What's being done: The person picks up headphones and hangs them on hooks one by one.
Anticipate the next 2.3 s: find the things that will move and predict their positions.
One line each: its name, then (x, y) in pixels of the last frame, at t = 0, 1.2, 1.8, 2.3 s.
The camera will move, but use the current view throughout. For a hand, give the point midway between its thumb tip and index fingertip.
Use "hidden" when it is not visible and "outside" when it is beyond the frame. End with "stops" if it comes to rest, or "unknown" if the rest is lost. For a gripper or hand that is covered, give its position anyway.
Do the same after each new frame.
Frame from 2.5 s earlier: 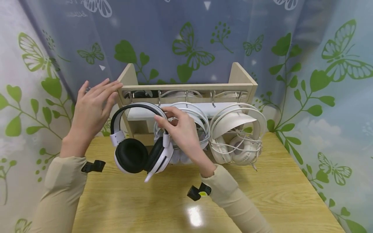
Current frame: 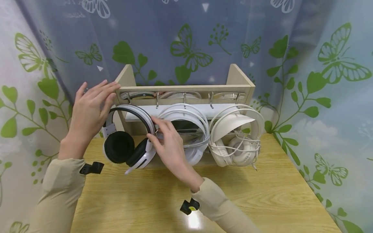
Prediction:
right hand: (151, 126) (174, 135) (204, 135) (236, 130)

